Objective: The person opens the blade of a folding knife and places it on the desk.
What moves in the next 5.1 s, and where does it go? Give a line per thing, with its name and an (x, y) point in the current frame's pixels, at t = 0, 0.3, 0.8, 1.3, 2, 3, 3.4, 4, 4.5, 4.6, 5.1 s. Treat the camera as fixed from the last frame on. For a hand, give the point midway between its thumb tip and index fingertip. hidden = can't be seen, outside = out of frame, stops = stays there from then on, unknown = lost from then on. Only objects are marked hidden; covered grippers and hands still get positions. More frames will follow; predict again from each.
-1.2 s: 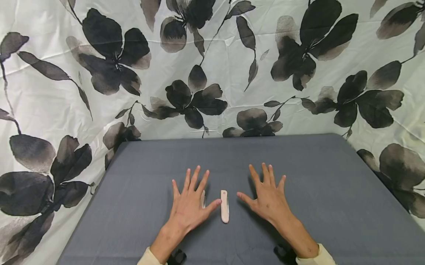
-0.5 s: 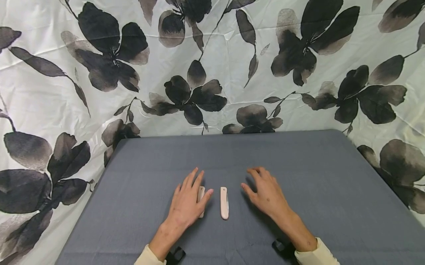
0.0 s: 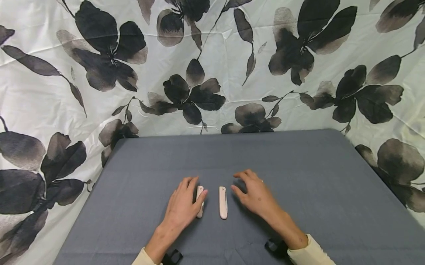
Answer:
pink folding knife: (200, 201) (200, 201) (200, 201) (200, 201) (200, 201) (202, 196) (201, 198) (201, 193) (199, 187) stops
left hand: (207, 184) (206, 188) (204, 192) (203, 197) (205, 201) (207, 201) (206, 203) (205, 198) (203, 192) (204, 191) (198, 185)
right hand: (237, 182) (229, 183) (222, 182) (218, 182) (214, 184) (208, 186) (206, 187) (206, 183) (204, 180) stops

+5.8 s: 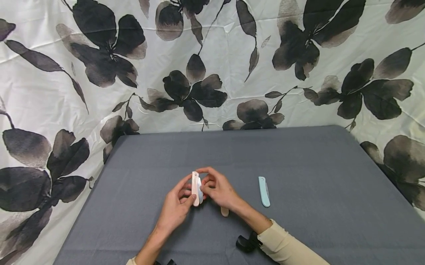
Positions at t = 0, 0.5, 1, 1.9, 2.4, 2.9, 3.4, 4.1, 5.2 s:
right hand: (202, 180) (205, 180) (205, 180) (205, 185) (206, 186) (208, 186) stops

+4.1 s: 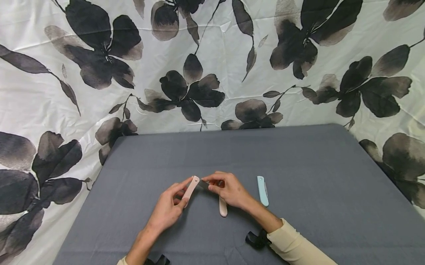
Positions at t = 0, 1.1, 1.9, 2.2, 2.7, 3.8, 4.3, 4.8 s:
pink folding knife: (190, 191) (188, 193) (188, 196) (187, 196) (188, 197) (189, 200) stops
left hand: (196, 189) (194, 192) (194, 195) (193, 195) (193, 196) (195, 200) (197, 198) (199, 203)
right hand: (209, 185) (210, 186) (211, 187) (210, 187) (211, 187) (210, 189) (211, 177) (211, 168)

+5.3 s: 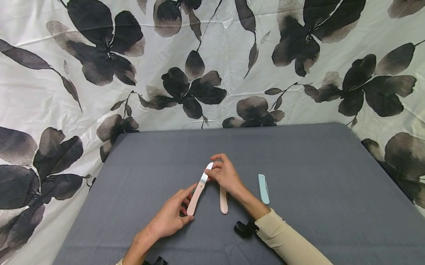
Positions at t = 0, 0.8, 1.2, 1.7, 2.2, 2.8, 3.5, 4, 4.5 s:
left hand: (200, 202) (201, 202) (200, 203) (199, 203) (199, 202) (202, 195) (215, 198) (220, 201) (228, 203)
right hand: (212, 165) (208, 167) (205, 169) (205, 170) (206, 170) (218, 170) (227, 179) (227, 185) (227, 187)

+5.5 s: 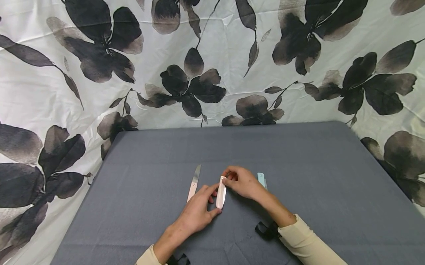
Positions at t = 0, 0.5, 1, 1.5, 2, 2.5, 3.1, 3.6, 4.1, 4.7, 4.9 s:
pink folding knife: (221, 192) (220, 183) (217, 183) (215, 184) (213, 184) (213, 183) (213, 185) (212, 184) (212, 186) (211, 190) (211, 190)
left hand: (226, 198) (226, 189) (220, 181) (219, 180) (218, 180) (217, 179) (217, 180) (217, 180) (217, 182) (217, 186) (217, 186)

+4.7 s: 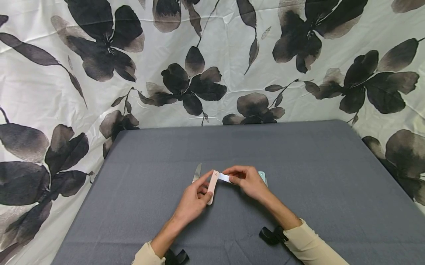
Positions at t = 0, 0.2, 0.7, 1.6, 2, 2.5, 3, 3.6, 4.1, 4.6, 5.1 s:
pink folding knife: (212, 187) (212, 188) (211, 189) (212, 188) (213, 189) (214, 190) (215, 191) (215, 192) stops
left hand: (218, 183) (218, 183) (218, 185) (219, 186) (219, 187) (220, 190) (220, 191) (221, 192) (222, 193) (224, 194) (224, 197)
right hand: (231, 176) (231, 176) (231, 177) (232, 176) (233, 176) (234, 178) (234, 178) (234, 178) (233, 176) (233, 166) (232, 163)

